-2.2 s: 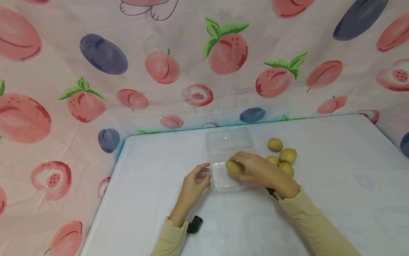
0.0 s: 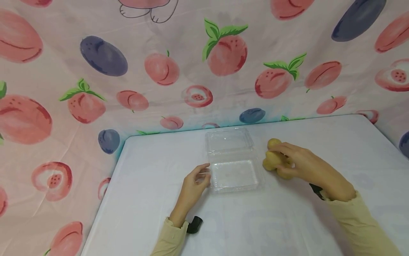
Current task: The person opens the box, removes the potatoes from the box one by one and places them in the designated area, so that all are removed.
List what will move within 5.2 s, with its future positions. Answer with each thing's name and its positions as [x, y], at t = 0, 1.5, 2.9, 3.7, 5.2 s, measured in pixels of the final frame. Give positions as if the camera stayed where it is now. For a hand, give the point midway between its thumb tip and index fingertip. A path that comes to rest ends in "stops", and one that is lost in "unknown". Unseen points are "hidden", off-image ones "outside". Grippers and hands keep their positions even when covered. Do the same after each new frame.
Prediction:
yellow potato: [275, 159] [300, 163] [303, 169] stops
right hand: [275, 159] [300, 163] [302, 170] [301, 170] [293, 160]

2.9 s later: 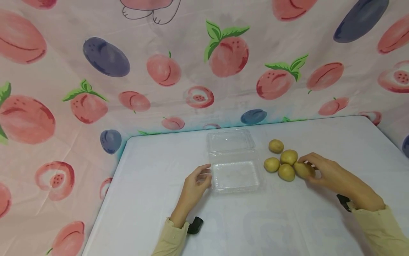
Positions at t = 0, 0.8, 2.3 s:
right hand: [303, 171] [302, 171] [294, 162]

